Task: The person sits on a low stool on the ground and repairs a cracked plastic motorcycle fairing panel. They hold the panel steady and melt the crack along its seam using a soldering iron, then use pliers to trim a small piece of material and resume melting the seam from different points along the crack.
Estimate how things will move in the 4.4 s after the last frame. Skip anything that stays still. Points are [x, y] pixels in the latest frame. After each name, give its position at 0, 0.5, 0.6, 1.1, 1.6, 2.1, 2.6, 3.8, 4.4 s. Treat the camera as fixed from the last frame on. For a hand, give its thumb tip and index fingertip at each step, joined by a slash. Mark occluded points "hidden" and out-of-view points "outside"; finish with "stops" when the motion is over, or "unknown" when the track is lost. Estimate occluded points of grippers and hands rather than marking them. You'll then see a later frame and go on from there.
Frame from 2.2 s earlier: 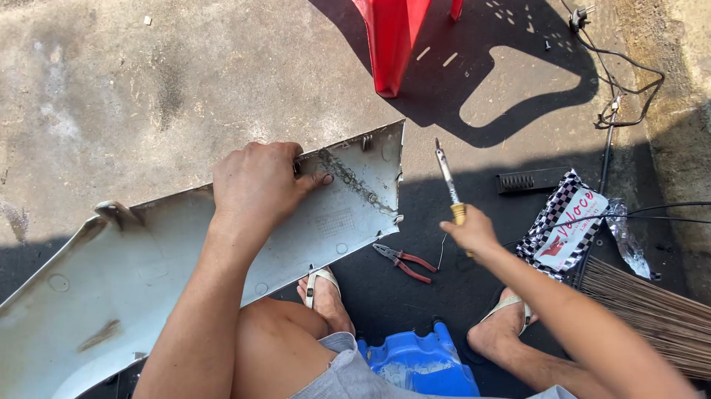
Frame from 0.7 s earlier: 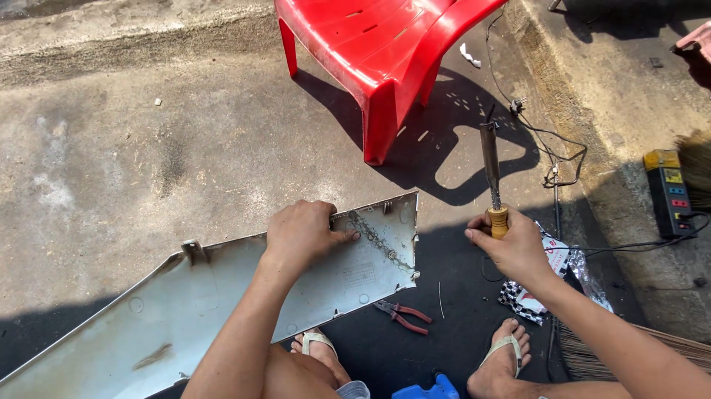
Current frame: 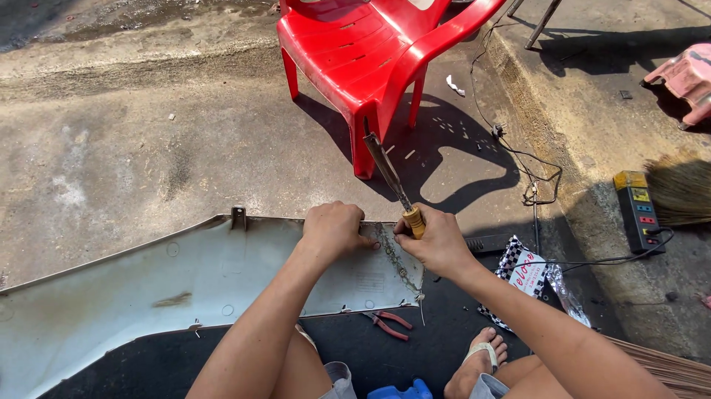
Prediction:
white plastic fairing panel: [211, 277] [215, 275] [216, 276] [221, 278] [223, 283] [231, 279] [228, 278] [220, 282] [218, 283]
soldering iron with yellow handle: [398, 188] [382, 196] [378, 204] [377, 208] [422, 173] [439, 169] [439, 171] [426, 183] [363, 201]
left hand: [375, 245]/[353, 228] [375, 246]/[355, 229] [374, 245]/[355, 228] [378, 243]/[355, 231] [378, 238]/[355, 228] [387, 233]/[353, 227] [383, 230]/[352, 230] [367, 237]/[349, 224] [366, 238]/[348, 229]
right hand: [398, 240]/[402, 231] [388, 233]/[387, 227] [386, 236]/[386, 230] [390, 238]/[392, 232] [434, 215]/[444, 205] [431, 215]/[443, 210] [434, 214]/[446, 211] [428, 233]/[430, 223] [381, 241]/[386, 231]

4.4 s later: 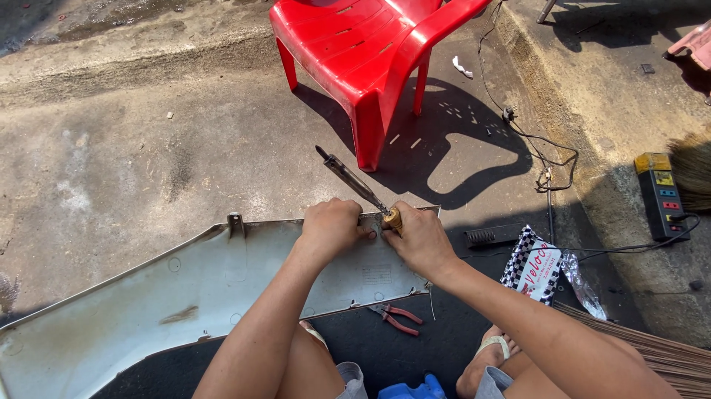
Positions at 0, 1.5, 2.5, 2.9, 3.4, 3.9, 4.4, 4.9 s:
white plastic fairing panel: [220, 283] [233, 278] [240, 276] [242, 277] stops
soldering iron with yellow handle: [367, 194] [463, 176] stops
left hand: [371, 232]/[352, 223] [400, 250]/[368, 231] [388, 244]/[371, 233] [387, 246]/[369, 234] [388, 244]/[372, 235] [387, 230]/[379, 220] [386, 242]/[382, 224] [387, 248]/[381, 225]
right hand: [386, 236]/[391, 226] [448, 228]/[461, 222] stops

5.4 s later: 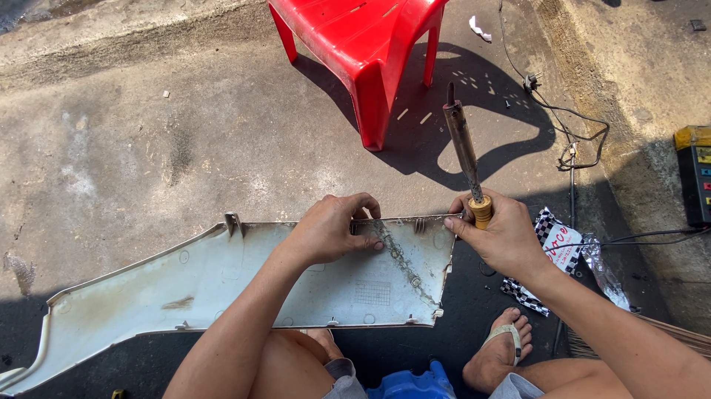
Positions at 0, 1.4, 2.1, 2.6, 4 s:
white plastic fairing panel: [227, 277] [210, 275] stops
soldering iron with yellow handle: [469, 166] [459, 242] stops
left hand: [378, 246]/[375, 218] [349, 245]/[341, 228] stops
right hand: [449, 223]/[461, 219] [495, 259]/[503, 240] [493, 259]/[501, 247] [488, 260]/[495, 247] [485, 259]/[493, 240]

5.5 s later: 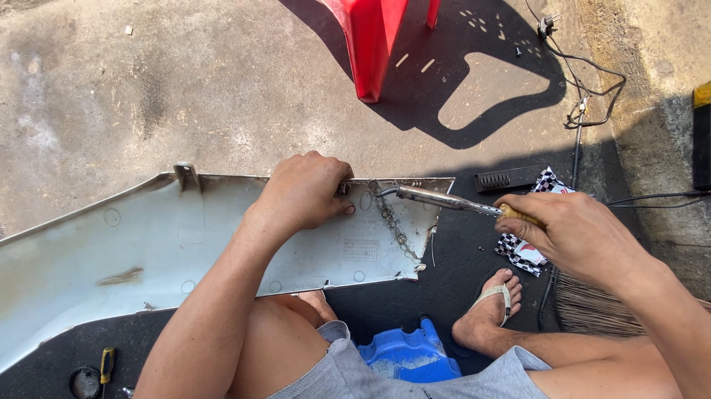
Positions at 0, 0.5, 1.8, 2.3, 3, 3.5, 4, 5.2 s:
white plastic fairing panel: [187, 242] [176, 240] stops
right hand: [503, 227]/[502, 209] [509, 226]/[509, 200] [505, 226]/[505, 192] [506, 227]/[507, 190] [506, 225]/[508, 192] [509, 229]/[508, 195] [502, 230]/[502, 197] [504, 232]/[507, 194]

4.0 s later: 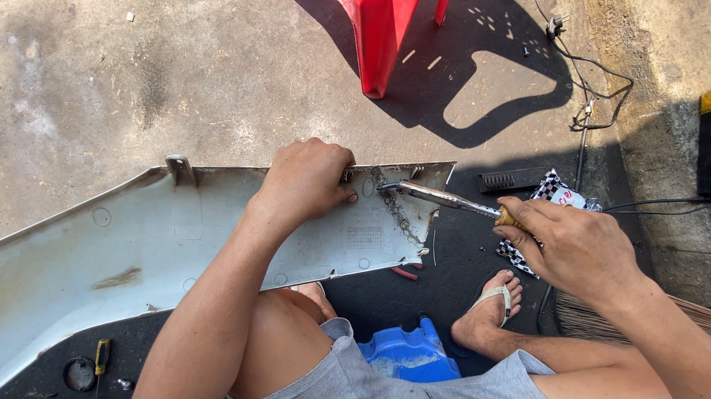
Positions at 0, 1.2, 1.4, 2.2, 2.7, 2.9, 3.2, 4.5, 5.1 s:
right hand: [507, 231]/[507, 198] [509, 233]/[512, 195] [508, 233]/[512, 195] [509, 235]/[513, 200] [508, 238]/[512, 204] [508, 238]/[512, 204] [502, 237]/[508, 209] stops

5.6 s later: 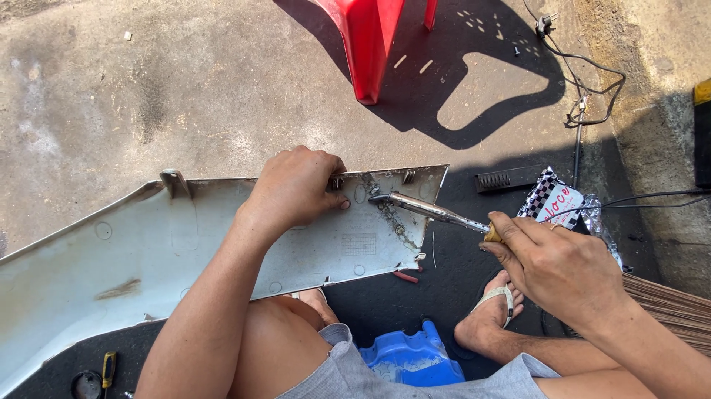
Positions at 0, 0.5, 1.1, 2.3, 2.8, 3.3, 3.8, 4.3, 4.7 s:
soldering iron with yellow handle: [454, 218] [454, 213] [453, 213] [455, 220] [451, 217] [451, 217] [451, 215] [455, 210] [490, 181]
left hand: [339, 204]/[335, 181] [338, 204]/[334, 181] [337, 204]/[333, 181] [338, 206]/[334, 188] [337, 207]/[332, 188] [336, 207]/[333, 184] [341, 207]/[336, 184] [339, 209]/[334, 189] [328, 204]/[319, 180]
right hand: [495, 244]/[499, 212] [490, 242]/[499, 209] [492, 244]/[496, 213] [493, 246]/[499, 218] [490, 245]/[495, 218] [490, 245]/[494, 219] [491, 243]/[497, 213] [494, 240]/[501, 212] [511, 220]/[519, 196]

